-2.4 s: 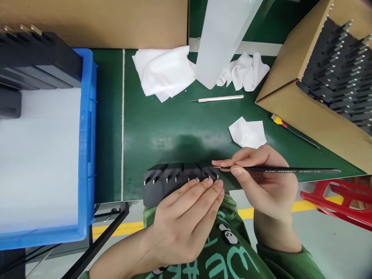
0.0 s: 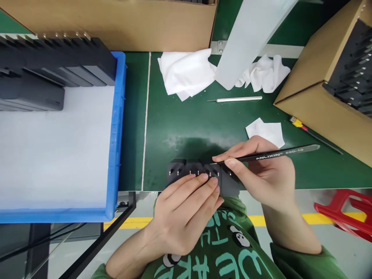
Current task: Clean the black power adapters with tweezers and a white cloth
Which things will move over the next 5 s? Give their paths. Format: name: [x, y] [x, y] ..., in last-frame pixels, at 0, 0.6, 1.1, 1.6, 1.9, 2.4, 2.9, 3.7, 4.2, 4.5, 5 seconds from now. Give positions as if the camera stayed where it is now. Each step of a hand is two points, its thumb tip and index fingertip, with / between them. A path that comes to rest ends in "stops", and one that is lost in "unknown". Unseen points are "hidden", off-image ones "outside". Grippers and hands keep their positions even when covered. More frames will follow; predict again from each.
black tweezers: [267, 156] [267, 158] [268, 158] [268, 158] [278, 157] [267, 158] [281, 159] [364, 187] [309, 224] [282, 202] [239, 166]
left hand: [215, 197]/[219, 191] [215, 197]/[218, 191] [214, 196]/[219, 191] [214, 196]/[218, 191] [215, 196]/[219, 190] [215, 195]/[217, 190] [215, 195]/[217, 189] [205, 192]/[211, 185] [219, 203]/[231, 201] [220, 202]/[233, 199] [224, 199]/[232, 198]
right hand: [224, 161]/[231, 161] [223, 164]/[230, 163] [224, 164]/[231, 163] [223, 164]/[230, 163] [234, 161]/[243, 160] [231, 167]/[234, 163] [235, 159]/[237, 159] [322, 189]/[320, 186] [268, 222]/[269, 221] [265, 181]/[253, 184] [250, 157]/[228, 170]

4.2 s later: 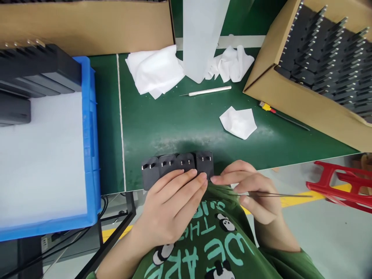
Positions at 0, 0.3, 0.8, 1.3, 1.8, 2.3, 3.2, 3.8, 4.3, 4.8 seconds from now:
black tweezers: [270, 195] [248, 179] [212, 154] [203, 161] [234, 122] [262, 154] [203, 137] stops
small folded white cloth: [238, 122] [238, 122] [238, 122] [238, 122] [238, 122] [238, 122] [236, 122] hidden outside outside
left hand: [197, 190]/[206, 186] [198, 189]/[207, 184] [200, 185]/[206, 183] [202, 184]/[207, 182] [161, 197]/[149, 190] [173, 193]/[144, 148] [170, 199]/[147, 147] [162, 178]/[151, 157] [162, 180]/[150, 160] [170, 183]/[151, 157]
right hand: [239, 199]/[238, 198] [234, 163]/[219, 167] [220, 144]/[198, 158] [207, 143]/[176, 156] [213, 124]/[200, 124] [237, 135]/[226, 118] [231, 129]/[233, 119] outside outside outside

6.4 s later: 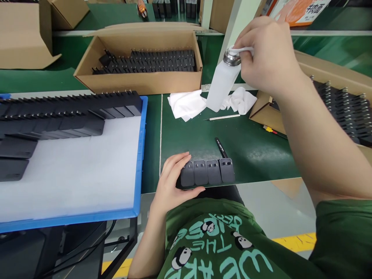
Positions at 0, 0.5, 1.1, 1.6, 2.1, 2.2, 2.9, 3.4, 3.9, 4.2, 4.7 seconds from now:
small folded white cloth: [241, 50] [235, 160] [209, 177] [210, 187] [220, 189] [223, 174] [225, 197] [283, 185] [199, 181] [222, 172] [255, 152]
black power adapter: [214, 172] [214, 172] [214, 172] [214, 172] [214, 172] [214, 172] [214, 172] [209, 166] [176, 181] [179, 173] [195, 171]
black power adapter: [201, 173] [201, 173] [201, 173] [201, 173] [201, 173] [201, 173] [201, 175] [198, 165] [189, 197] [187, 192] [181, 170]
black power adapter: [187, 174] [187, 174] [187, 174] [187, 174] [187, 174] [187, 174] [187, 170] [188, 166] [199, 217] [196, 212] [169, 173]
left hand: [202, 184]/[193, 156] [205, 188]/[195, 153] [207, 176]/[205, 159] [199, 183]/[189, 153] [199, 185]/[189, 149] [199, 185]/[189, 148] [212, 184]/[209, 150] [221, 180]/[195, 152] [154, 170]/[192, 170] [148, 167]/[190, 168] [196, 176]/[169, 155]
right hand: [250, 52]/[259, 77] [238, 174]/[218, 163] [217, 193]/[200, 173] [222, 197]/[198, 181] [228, 202]/[209, 186] [231, 199]/[215, 179] [242, 207]/[223, 197] [283, 194]/[295, 187] [220, 183]/[194, 187] [226, 221]/[194, 232] [265, 158]/[258, 149]

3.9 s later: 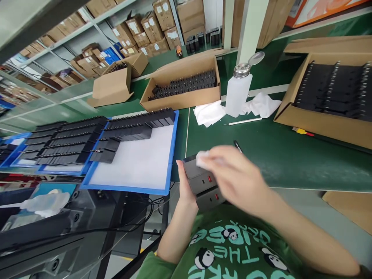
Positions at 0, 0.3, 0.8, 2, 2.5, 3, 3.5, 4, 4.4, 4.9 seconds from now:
small folded white cloth: [203, 160] [223, 156] [276, 154] [287, 161] stops
black power adapter: [192, 167] [195, 162] [207, 161] [316, 137] outside outside hidden hidden hidden hidden
black power adapter: [202, 182] [202, 179] [197, 160] [276, 134] [297, 137] [286, 130] [310, 120] outside outside outside
black power adapter: [210, 200] [209, 196] [188, 161] [258, 136] [282, 133] [274, 125] [287, 143] [300, 136] [322, 154] [360, 171]
left hand: [178, 155]/[207, 163] [175, 155]/[204, 160] [207, 164]/[189, 149] [311, 140]/[279, 120] [354, 140]/[300, 112] [347, 131]/[291, 111] [361, 94]/[307, 101] [367, 73]/[310, 85] outside/[361, 100] unknown
right hand: [220, 164]/[197, 159] [219, 187]/[197, 189] [287, 159]/[278, 149] [294, 174]/[325, 104] outside outside [328, 149]/[328, 105] outside outside unknown

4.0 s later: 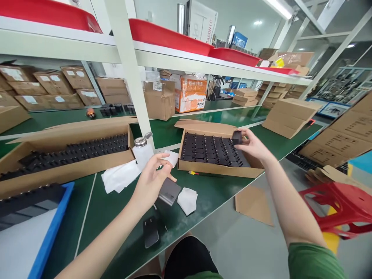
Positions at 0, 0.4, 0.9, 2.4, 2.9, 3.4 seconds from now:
black power adapter: [151, 232] [151, 232] [151, 232] hidden [151, 233] [136, 258]
black power adapter: [238, 138] [223, 155] [212, 169] hidden hidden hidden
black power adapter: [169, 191] [184, 198] [187, 207] [198, 175] hidden hidden
left hand: [170, 161]/[170, 157] [190, 159]/[192, 161] [190, 164]/[198, 171] [176, 159]/[177, 155] [164, 245]/[152, 215] [153, 266]/[141, 233]
right hand: [233, 146]/[234, 133] [225, 165]/[223, 136] [215, 173]/[212, 150] [202, 182]/[192, 157] unknown

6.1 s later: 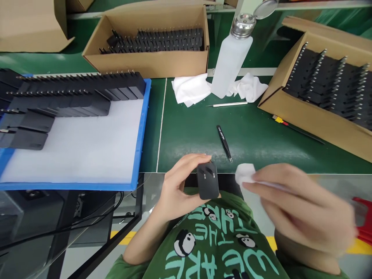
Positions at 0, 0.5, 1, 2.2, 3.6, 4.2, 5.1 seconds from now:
black tweezers: [224, 143] [224, 143] [224, 143] [224, 143] hidden [276, 228] [272, 227]
small folded white cloth: [246, 175] [217, 172] [250, 143] stops
black power adapter: [208, 181] [217, 197] [209, 186] [218, 181] [198, 176] stops
left hand: [219, 195]/[212, 160] [220, 205]/[221, 173] [224, 203]/[216, 163] [225, 196]/[221, 161] [210, 179]/[193, 157] stops
right hand: [253, 191]/[238, 190] [235, 180]/[216, 188] [256, 157]/[259, 138] [239, 188]/[236, 189] unknown

